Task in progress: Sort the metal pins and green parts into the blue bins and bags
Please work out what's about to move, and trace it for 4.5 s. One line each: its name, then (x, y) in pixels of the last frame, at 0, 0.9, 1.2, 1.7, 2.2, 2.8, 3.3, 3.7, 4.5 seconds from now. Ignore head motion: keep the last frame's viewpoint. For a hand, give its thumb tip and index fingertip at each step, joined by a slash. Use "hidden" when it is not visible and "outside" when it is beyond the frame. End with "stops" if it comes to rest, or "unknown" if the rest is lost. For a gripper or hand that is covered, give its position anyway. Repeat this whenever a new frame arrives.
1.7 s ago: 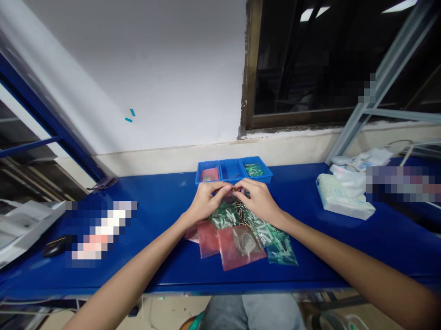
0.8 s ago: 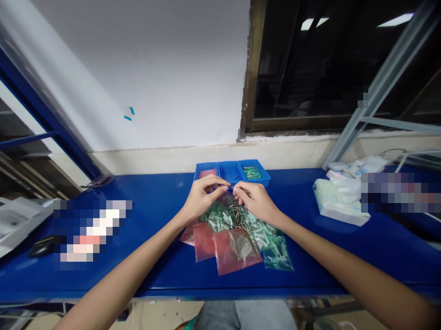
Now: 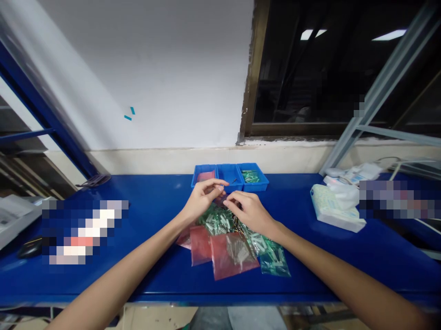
small clear bag of green parts: hidden hidden hidden (243, 200) (244, 201) (244, 198) (229, 191) stops
thin metal pin: (224, 192) (228, 192) (231, 176) hidden hidden hidden hidden hidden hidden
left hand: (225, 188)/(229, 185) (229, 193)/(229, 190) (216, 186)/(219, 183) (217, 190)/(222, 187) (217, 193)/(222, 191) (218, 195)/(222, 192) (227, 198)/(230, 184) (226, 199)/(231, 184) (221, 194)/(230, 185)
right hand: (227, 201)/(227, 207) (229, 196)/(229, 204) (234, 180)/(235, 185) (250, 196)/(244, 195) (250, 204)/(242, 198) (252, 194)/(250, 198) (236, 189)/(232, 192) (237, 188)/(235, 192) (237, 187)/(237, 186)

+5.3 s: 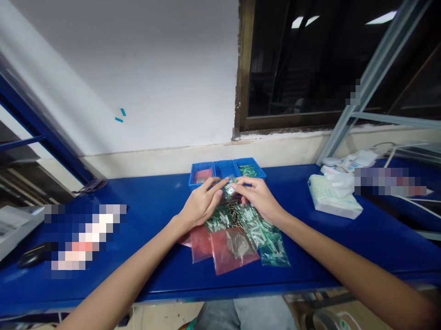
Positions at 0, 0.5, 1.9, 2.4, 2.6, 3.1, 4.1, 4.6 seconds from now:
small clear bag of green parts: (229, 190) (225, 183) (247, 171) stops
left hand: (221, 193)/(230, 179) (222, 188)/(223, 187) (259, 284)/(268, 264) (221, 272)/(232, 244) (222, 202)/(227, 194) (223, 196)/(231, 196) (224, 200)/(226, 205) (224, 200)/(228, 203)
right hand: (232, 185)/(237, 193) (231, 187)/(232, 183) (254, 173)/(251, 177) (251, 175)/(248, 179) (242, 184)/(238, 187) (239, 195)/(233, 200) (233, 197)/(232, 201) (233, 196)/(232, 200)

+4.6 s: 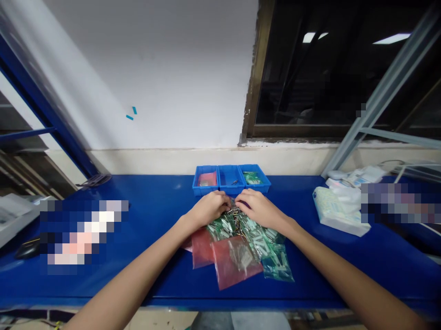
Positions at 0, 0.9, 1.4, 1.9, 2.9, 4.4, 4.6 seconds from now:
left hand: (227, 206)/(231, 209) (225, 199)/(230, 201) (233, 200)/(234, 196) (231, 197)/(234, 196) (232, 199)/(237, 196) (217, 197)/(221, 196) (213, 196)/(219, 199)

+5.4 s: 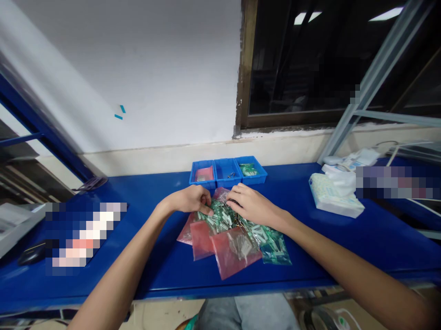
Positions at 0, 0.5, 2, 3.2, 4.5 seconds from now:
small clear bag of green parts: (206, 213) (206, 207) (232, 182) (251, 164) (249, 169)
left hand: (213, 215)/(208, 209) (211, 199)/(211, 193) (227, 191)/(233, 182) (227, 192)/(232, 187) (215, 193)/(218, 193)
right hand: (229, 201)/(228, 205) (227, 203)/(227, 207) (232, 187)/(232, 193) (258, 164)/(255, 157) (232, 195)/(232, 201)

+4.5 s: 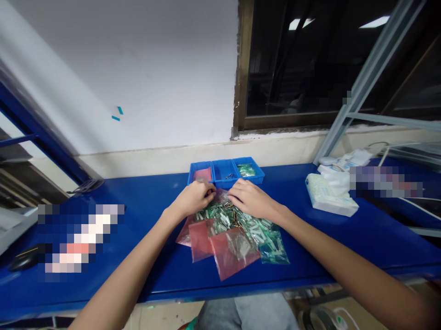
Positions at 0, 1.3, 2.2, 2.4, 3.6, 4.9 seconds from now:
small clear bag of green parts: (208, 214) (207, 210) (211, 191) (216, 195) (224, 188) (227, 189)
left hand: (213, 194)/(216, 194) (210, 192)/(212, 198) (210, 172)/(209, 165) (218, 177)/(218, 173) (224, 188)/(231, 182) (226, 186)/(225, 178)
right hand: (230, 196)/(231, 201) (229, 199)/(231, 205) (224, 196)/(222, 186) (221, 198)/(221, 193) (228, 186)/(231, 184) (227, 190)/(226, 176)

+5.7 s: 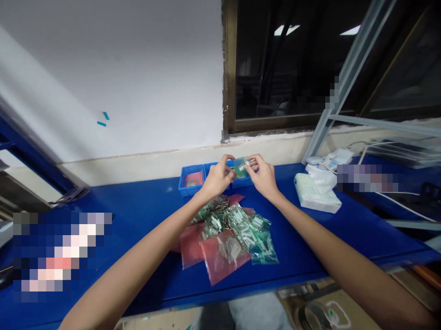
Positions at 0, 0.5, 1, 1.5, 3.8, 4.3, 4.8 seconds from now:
pink bag of metal parts: hidden hidden (214, 198) (214, 198) (212, 186) (217, 190) (220, 188)
left hand: (231, 174)/(236, 160) (230, 174)/(235, 174) (206, 195)/(211, 195) (208, 198)/(210, 198) unknown
right hand: (245, 166)/(246, 161) (239, 176)/(237, 176) (222, 196)/(223, 201) (219, 200)/(220, 205) (223, 186)/(223, 182) (224, 183)/(226, 172) (227, 182)/(224, 179)

